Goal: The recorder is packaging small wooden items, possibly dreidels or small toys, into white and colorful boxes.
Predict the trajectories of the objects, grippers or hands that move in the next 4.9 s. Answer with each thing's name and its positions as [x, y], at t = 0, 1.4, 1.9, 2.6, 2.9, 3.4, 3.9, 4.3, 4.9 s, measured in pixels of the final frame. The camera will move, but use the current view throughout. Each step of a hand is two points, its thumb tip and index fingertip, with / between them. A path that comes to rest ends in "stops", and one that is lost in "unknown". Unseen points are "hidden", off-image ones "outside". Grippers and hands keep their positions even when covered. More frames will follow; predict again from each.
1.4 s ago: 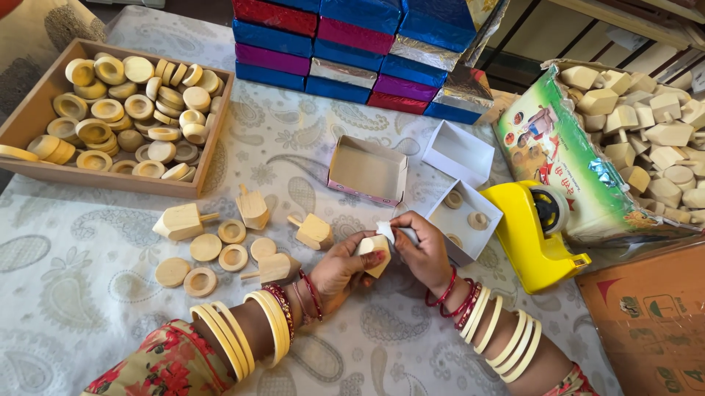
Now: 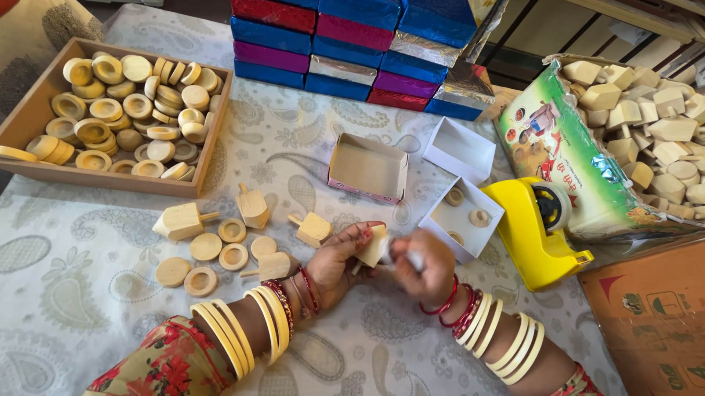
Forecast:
wooden dreidel: [372, 246] [384, 246] [462, 203] [450, 214] stops
small white cloth: [413, 260] hidden [396, 241] [392, 239] [392, 240] [371, 253] [365, 261] [361, 265] [520, 248]
round wooden disc with hollow: [262, 247] [262, 247] [262, 247] [262, 247] [262, 247] hidden hidden hidden [488, 232]
left hand: [366, 232]/[381, 228] [373, 232]/[379, 220] [372, 241]/[376, 227] [369, 240]/[373, 228] [369, 241]/[374, 230] [356, 217]/[352, 203] [240, 225]/[250, 200] [262, 237]/[268, 227] [483, 251]/[486, 219]
right hand: [397, 256]/[400, 246] [387, 260]/[390, 229] [453, 213]/[462, 194] [482, 192]/[489, 181] [487, 192]/[486, 186] [380, 266]/[370, 252] [376, 265]/[364, 251] [370, 268]/[360, 255] [514, 245]/[527, 246]

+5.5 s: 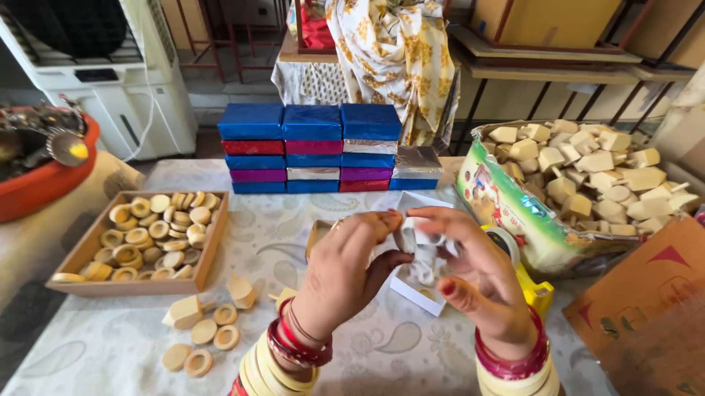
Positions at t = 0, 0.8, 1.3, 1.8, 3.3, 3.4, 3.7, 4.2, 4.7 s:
small white cloth: [416, 240] [426, 238] [437, 237] [394, 229] [401, 216] [399, 214] [402, 209] [412, 196] [410, 195]
round wooden disc with hollow: [397, 225] [400, 241] [379, 224] [386, 230] [395, 213] [394, 209] [399, 215] [408, 226] [391, 214]
left hand: [403, 256]/[394, 230] [397, 261]/[391, 233] [368, 233]/[382, 212] [385, 243]/[392, 218] [391, 228]/[382, 197] [390, 226]/[386, 198] [396, 233]/[401, 198] [400, 237]/[404, 207] [393, 231]/[394, 199]
right hand: [424, 268]/[418, 226] [417, 238]/[426, 229] [453, 250]/[464, 231] [394, 230]/[396, 229] [405, 228]/[405, 208] [407, 238]/[405, 209] [404, 230]/[408, 213] [416, 216]/[415, 204] [414, 214]/[414, 201]

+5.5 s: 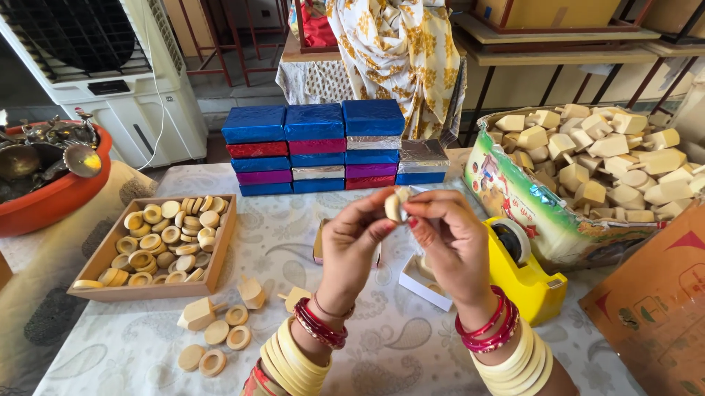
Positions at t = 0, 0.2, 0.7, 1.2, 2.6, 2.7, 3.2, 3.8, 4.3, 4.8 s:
small white cloth: [403, 198] [392, 212] [394, 208] [395, 215] [409, 214] [400, 218] [409, 191] [402, 214] [410, 209] [401, 214]
round wooden disc with hollow: [393, 208] [387, 206] [391, 209] [399, 212] [397, 214] [393, 208] [402, 208] [397, 224] [403, 219] [393, 219]
left hand: [394, 226]/[393, 194] [375, 214]/[384, 194] [381, 220]/[391, 203] [391, 226]/[399, 208] [399, 235]/[396, 199] [390, 227]/[386, 191] [396, 221]/[399, 189] [394, 226]/[383, 218] [402, 232]/[398, 214] [400, 232]/[390, 218]
right hand: [416, 218]/[412, 207] [398, 226]/[395, 217] [401, 229]/[399, 222] [403, 233]/[402, 224] [418, 228]/[422, 214] [410, 235]/[412, 223] [413, 214]/[416, 202] [415, 222]/[413, 204] [419, 215]/[417, 202] [408, 223]/[407, 207]

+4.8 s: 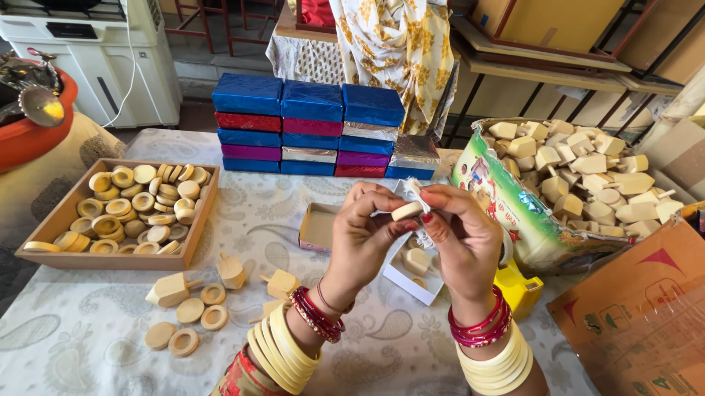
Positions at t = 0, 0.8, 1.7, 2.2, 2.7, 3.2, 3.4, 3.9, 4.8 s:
small white cloth: [420, 207] [419, 227] [580, 195] [595, 188] [585, 190] [582, 190] [578, 191] [567, 190] [525, 211]
round wooden disc with hollow: [407, 211] [393, 204] [421, 267] [426, 266] [429, 268] hidden hidden hidden hidden
left hand: [412, 225]/[404, 210] [403, 222]/[397, 184] [429, 278]/[423, 261] [435, 277]/[427, 259] [422, 268]/[425, 261] [419, 267]/[421, 255] [415, 263]/[415, 253] [420, 266]/[420, 255] [239, 281]/[240, 251]
right hand: [426, 216]/[427, 200] [406, 220]/[412, 212] [607, 192]/[608, 175] [621, 189]/[620, 177] [612, 189]/[606, 176] [610, 189]/[603, 180] [604, 189]/[598, 180] [593, 187]/[591, 176] unknown

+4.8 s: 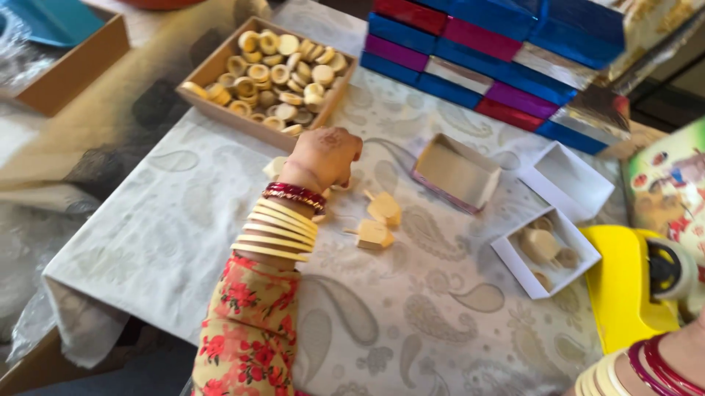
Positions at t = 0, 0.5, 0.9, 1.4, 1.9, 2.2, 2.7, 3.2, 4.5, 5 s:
small white cloth: outside outside outside [666, 154] [616, 164] [635, 186] [638, 169] [647, 199] [647, 179] [667, 193]
round wooden disc with hollow: hidden hidden hidden [616, 161] [568, 173] [582, 172] [598, 168] [626, 199] [606, 187] [581, 174]
left hand: [341, 181]/[351, 152] [349, 165]/[354, 139] [366, 162]/[391, 108] [608, 179]/[605, 126] [567, 163]/[579, 153] [571, 168]/[580, 160] [583, 171]/[579, 164] [614, 221]/[645, 179] [594, 208]/[629, 167] [566, 162]/[591, 140]

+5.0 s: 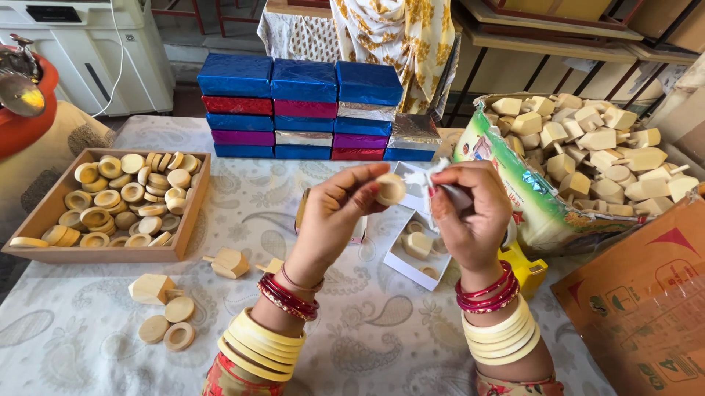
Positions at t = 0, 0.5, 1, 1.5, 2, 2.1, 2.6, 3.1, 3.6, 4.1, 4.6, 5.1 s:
small white cloth: [430, 185] [414, 187] [419, 179] [402, 179] [423, 181] [490, 172] [566, 163] [557, 159] [546, 160] [545, 164] [538, 170] [369, 211]
round wooden disc with hollow: [389, 189] [398, 187] [404, 186] [390, 185] [381, 176] [388, 181] [428, 214] [427, 211] [428, 217] [428, 218] [428, 218] hidden
left hand: [374, 186]/[383, 165] [390, 195]/[382, 171] [401, 203]/[394, 176] [389, 203]/[378, 190] [369, 186]/[365, 176] [376, 188]/[375, 178] [424, 209]/[429, 205] [416, 211]/[427, 211] [419, 216]/[429, 212] [428, 247]/[428, 225] [433, 217]/[435, 199] [323, 226]/[315, 222]
right hand: [425, 194]/[430, 183] [420, 187]/[423, 174] [419, 186]/[423, 175] [409, 185]/[412, 173] [430, 191]/[430, 186] [492, 169]/[494, 165] [595, 169]/[594, 161] [583, 158]/[587, 159] [570, 162]/[577, 158] [567, 164]/[570, 160] [557, 170]/[562, 163] [376, 215]/[373, 200]

